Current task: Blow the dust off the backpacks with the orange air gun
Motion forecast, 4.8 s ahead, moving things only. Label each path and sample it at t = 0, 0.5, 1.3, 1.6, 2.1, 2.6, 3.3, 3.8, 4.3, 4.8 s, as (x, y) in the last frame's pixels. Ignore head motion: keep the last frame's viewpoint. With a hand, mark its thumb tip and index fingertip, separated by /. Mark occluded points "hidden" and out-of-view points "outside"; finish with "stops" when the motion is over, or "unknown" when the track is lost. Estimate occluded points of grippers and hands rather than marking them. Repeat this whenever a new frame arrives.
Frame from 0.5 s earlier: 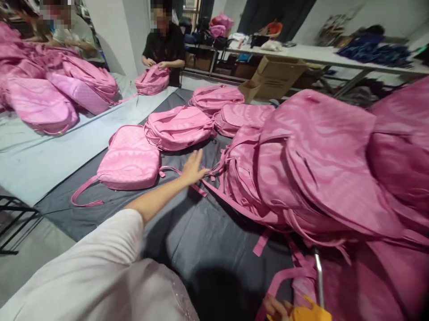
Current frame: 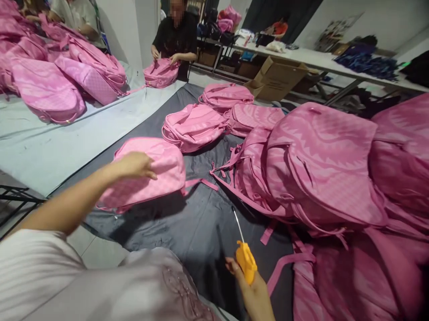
orange air gun: (246, 261) (237, 248) (226, 229) (224, 216) (171, 233) (199, 239) (245, 250) (230, 274) (233, 263) (213, 252)
pink backpack: (145, 174) (173, 208) (179, 209) (183, 210) (188, 207) (186, 210) (178, 205) (179, 201) (179, 202) (181, 205)
left hand: (150, 171)/(142, 169) (205, 159)/(207, 150) (153, 240)/(153, 222) (135, 227)/(144, 235) (138, 224)/(148, 231) (165, 238)/(162, 221) (183, 272)/(182, 245) (168, 240)/(174, 243) (183, 259)/(188, 241) (179, 256)/(184, 232)

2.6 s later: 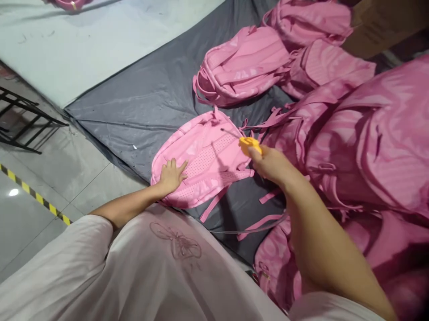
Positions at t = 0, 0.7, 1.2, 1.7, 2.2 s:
orange air gun: (227, 178) (271, 195) (246, 209) (250, 203) (231, 192)
left hand: (185, 173)/(185, 159) (195, 201)/(199, 183) (187, 176)/(190, 180) (198, 192)/(205, 181) (196, 189)/(204, 173)

